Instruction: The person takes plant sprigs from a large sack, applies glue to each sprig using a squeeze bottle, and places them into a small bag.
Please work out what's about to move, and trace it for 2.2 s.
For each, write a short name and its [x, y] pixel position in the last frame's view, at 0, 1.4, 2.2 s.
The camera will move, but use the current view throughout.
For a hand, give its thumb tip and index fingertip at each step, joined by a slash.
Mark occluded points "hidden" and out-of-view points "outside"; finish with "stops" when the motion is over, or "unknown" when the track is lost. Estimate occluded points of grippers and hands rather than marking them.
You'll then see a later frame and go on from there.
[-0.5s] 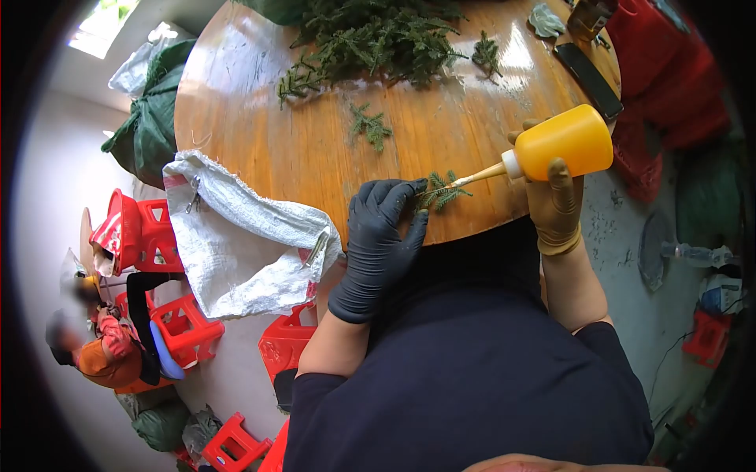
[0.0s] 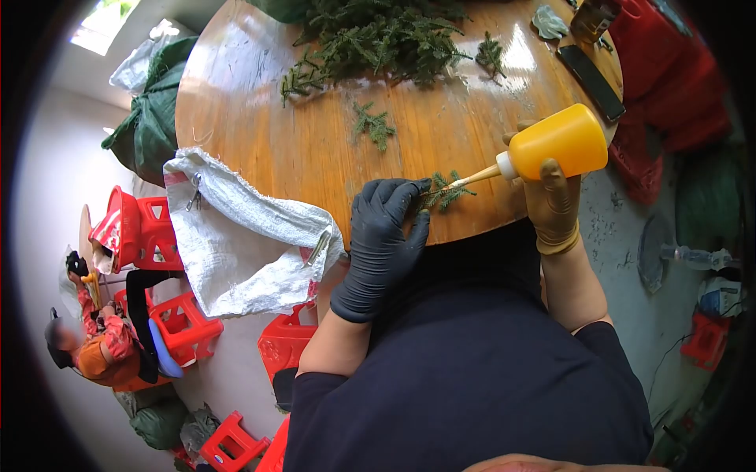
yellow glue squeeze bottle: [555, 144] [596, 170] [596, 143]
small green plant sprig: [443, 192] [459, 190] [238, 250]
left hand: [420, 213]/[424, 183] [463, 197]/[456, 178] [243, 259]/[220, 239]
right hand: [550, 162]/[537, 123] [580, 182]/[584, 147] [601, 146]/[585, 119]

